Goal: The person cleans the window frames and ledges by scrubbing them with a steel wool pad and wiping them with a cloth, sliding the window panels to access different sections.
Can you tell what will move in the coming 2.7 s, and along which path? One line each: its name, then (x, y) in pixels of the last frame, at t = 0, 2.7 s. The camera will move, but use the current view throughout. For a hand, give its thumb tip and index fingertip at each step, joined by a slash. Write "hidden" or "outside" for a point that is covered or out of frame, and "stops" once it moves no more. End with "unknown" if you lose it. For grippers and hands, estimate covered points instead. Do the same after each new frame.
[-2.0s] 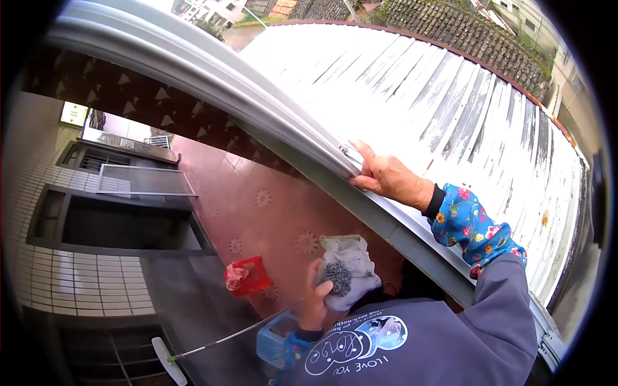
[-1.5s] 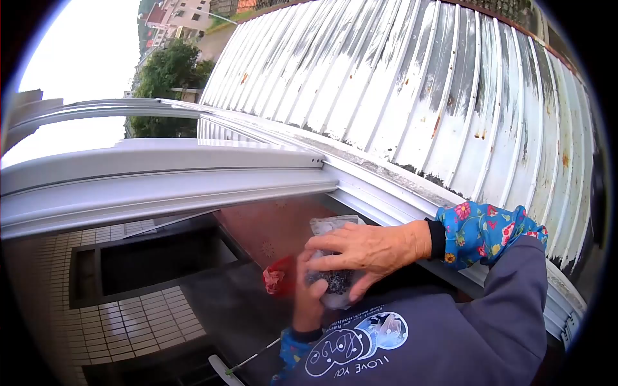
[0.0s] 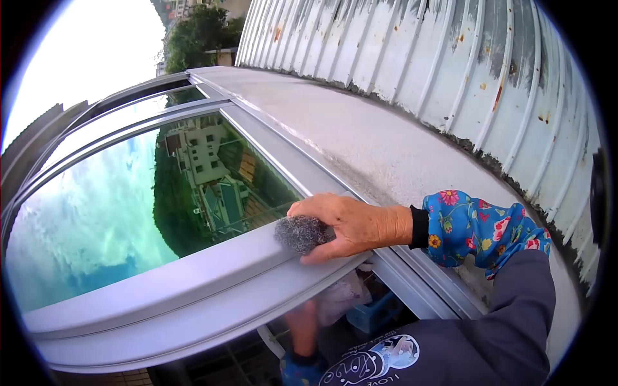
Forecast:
steel wool pad: (301, 234) (291, 162)
right hand: (307, 259)/(300, 225) (301, 167)/(285, 165)

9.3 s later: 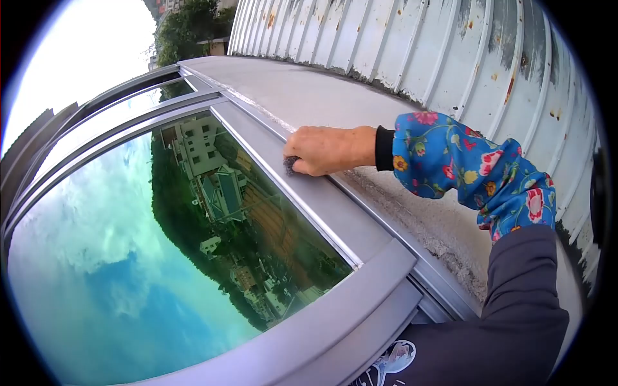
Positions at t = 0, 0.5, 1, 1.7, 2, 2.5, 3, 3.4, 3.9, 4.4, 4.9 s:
steel wool pad: hidden (251, 127) (363, 224) outside (245, 382) (330, 324) (439, 289) (440, 291) (442, 295) (435, 305) (438, 307)
grey cleaning cloth: hidden hidden outside outside (325, 364) (410, 251) (238, 99) (237, 117) (308, 179) (358, 153) (285, 143)

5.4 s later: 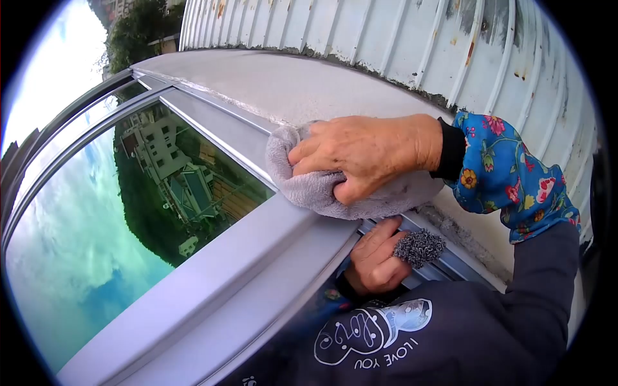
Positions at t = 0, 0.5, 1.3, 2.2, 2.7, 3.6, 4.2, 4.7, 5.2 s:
steel wool pad: (419, 248) (420, 250) (410, 234) (413, 227) (414, 223) (450, 335) (486, 287) (497, 334) (512, 345)
grey cleaning cloth: (333, 179) (327, 173) (239, 274) (204, 368) (457, 371) (446, 310) hidden hidden hidden
left hand: (407, 260)/(404, 249) (412, 258)/(404, 249) (395, 248)/(391, 244) (399, 225)/(395, 220) (405, 225)/(400, 221) (444, 332)/(442, 332) (485, 287)/(491, 284) (497, 334)/(501, 332) (511, 347)/(515, 343)
right hand: (343, 189)/(318, 183) (344, 191)/(321, 186) (291, 289)/(247, 298) (225, 363)/(176, 369) outside/(476, 378) (449, 317)/(450, 312) (412, 315)/(413, 311) (423, 337)/(424, 334) (454, 351)/(454, 348)

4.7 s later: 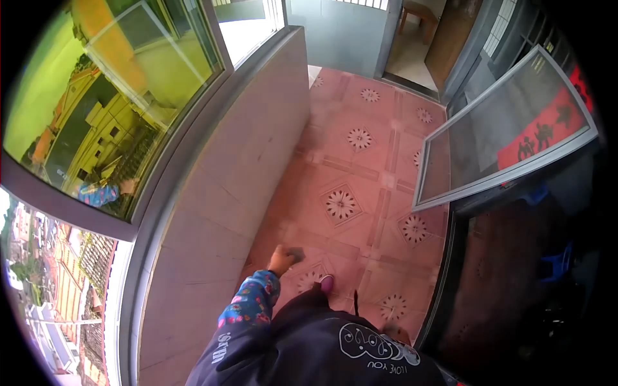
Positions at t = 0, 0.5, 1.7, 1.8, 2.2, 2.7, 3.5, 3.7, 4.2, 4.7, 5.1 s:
steel wool pad: (295, 255) (316, 198) (329, 42) (324, 36) (292, 14) (247, 17) (234, 31) (237, 33) (241, 36) stops
grey cleaning cloth: hidden hidden hidden hidden (364, 58) (318, 34) (272, 30) (260, 32) (236, 33) (200, 22) (192, 35)
left hand: (293, 256)/(290, 251) (318, 198)/(314, 195) (329, 44)/(324, 43) (324, 37)/(319, 36) (294, 15)/(290, 14) (250, 19)/(248, 17) (236, 32)/(236, 30) (238, 32)/(239, 32) (244, 35)/(244, 34) (243, 32)/(244, 31) (246, 32)/(247, 30)
right hand: (392, 332)/(393, 331) (419, 249)/(421, 250) (397, 95)/(400, 97) (393, 89)/(395, 91) (363, 56)/(363, 56) (317, 33)/(314, 34) (271, 28)/(269, 30) (258, 31)/(255, 34) (236, 31)/(231, 36) (206, 22)/(199, 21) (194, 34)/(188, 35)

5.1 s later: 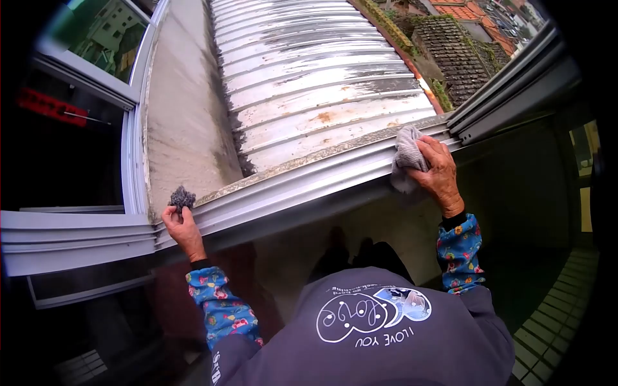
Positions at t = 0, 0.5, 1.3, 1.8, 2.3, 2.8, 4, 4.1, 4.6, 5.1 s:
steel wool pad: (182, 200) (169, 277) (170, 236) (167, 237) (168, 233) hidden hidden hidden hidden (162, 262)
grey cleaning cloth: (408, 157) (407, 162) (408, 161) (407, 159) (407, 158) (411, 157) (414, 160) (414, 159) (430, 170) (425, 177)
sliding mesh screen panel: (502, 77) (502, 77) (502, 77) (502, 77) (502, 77) (502, 77) hidden hidden outside outside
left hand: (183, 208)/(175, 207) (174, 283)/(165, 286) (160, 237)/(156, 234) (154, 239)/(153, 236) (165, 237)/(162, 234) (183, 139)/(175, 123) (511, 68)/(509, 64) (506, 67)/(504, 65) (446, 56)/(447, 51) (291, 64)/(301, 67)

